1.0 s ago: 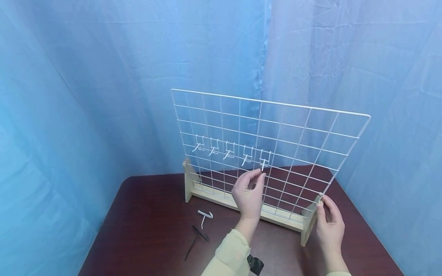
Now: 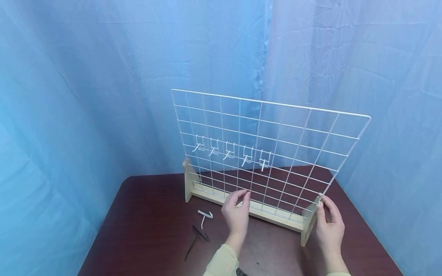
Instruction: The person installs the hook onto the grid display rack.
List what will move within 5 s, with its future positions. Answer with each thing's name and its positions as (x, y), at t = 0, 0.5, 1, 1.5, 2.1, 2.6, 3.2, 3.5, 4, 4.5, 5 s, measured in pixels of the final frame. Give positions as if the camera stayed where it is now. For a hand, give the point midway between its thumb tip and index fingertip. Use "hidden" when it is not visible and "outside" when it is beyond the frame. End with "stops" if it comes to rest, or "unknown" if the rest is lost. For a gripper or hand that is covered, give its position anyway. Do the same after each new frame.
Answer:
white metal display hook: (205, 217) (205, 217) (205, 217) (205, 217) (205, 217) (205, 217) (205, 217) (205, 217) (205, 217) (202, 215) (187, 216)
left hand: (251, 191) (243, 198) (236, 202) (226, 203) (211, 201) (205, 203) (205, 209) (205, 208) (205, 210) (200, 211) (186, 212)

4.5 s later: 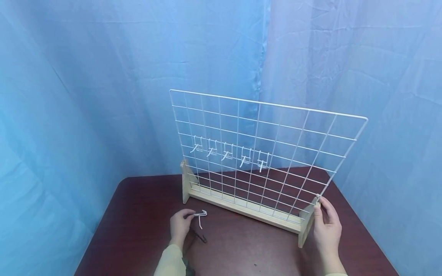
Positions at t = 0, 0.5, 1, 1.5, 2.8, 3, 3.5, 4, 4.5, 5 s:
white metal display hook: (200, 216) (185, 217) (183, 217) (182, 217) (181, 216) (182, 216) (182, 218) (181, 218) (182, 219) (186, 210)
left hand: (198, 212) (184, 213) (177, 213) (181, 218) (184, 221) (183, 221) (182, 221) (181, 218) (182, 216) (184, 207)

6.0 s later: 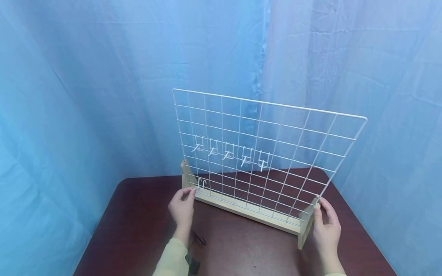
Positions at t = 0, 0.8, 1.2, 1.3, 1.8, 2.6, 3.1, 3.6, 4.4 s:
white metal display hook: (200, 186) (212, 170) stops
left hand: (198, 187) (210, 170) (213, 168) (213, 168) (215, 172) (206, 192) (203, 200) (194, 208) (188, 225)

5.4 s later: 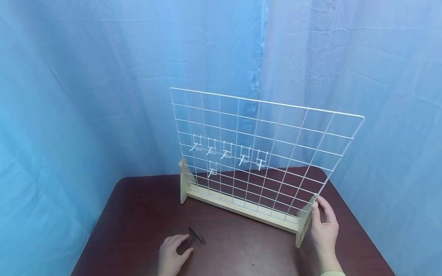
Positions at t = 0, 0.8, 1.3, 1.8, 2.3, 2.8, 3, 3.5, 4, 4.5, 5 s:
black metal display hook: (195, 238) (195, 237) (194, 237) (194, 236) (192, 237) (194, 231) (197, 227) (206, 219) (218, 208) (222, 198) (224, 183)
left hand: (195, 240) (192, 243) (189, 241) (189, 237) (189, 232) (191, 227) (194, 224) (202, 217) (212, 207) (217, 196) (220, 185)

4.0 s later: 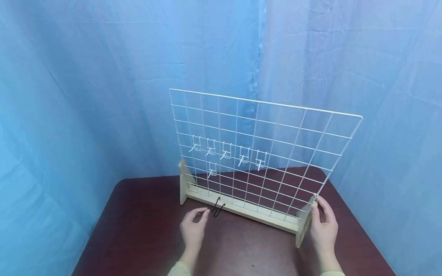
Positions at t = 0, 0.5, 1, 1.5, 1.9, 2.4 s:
black metal display hook: (218, 209) (222, 198) (224, 184) (225, 174) stops
left hand: (211, 208) (217, 197) (219, 185) (221, 176) (225, 177) unknown

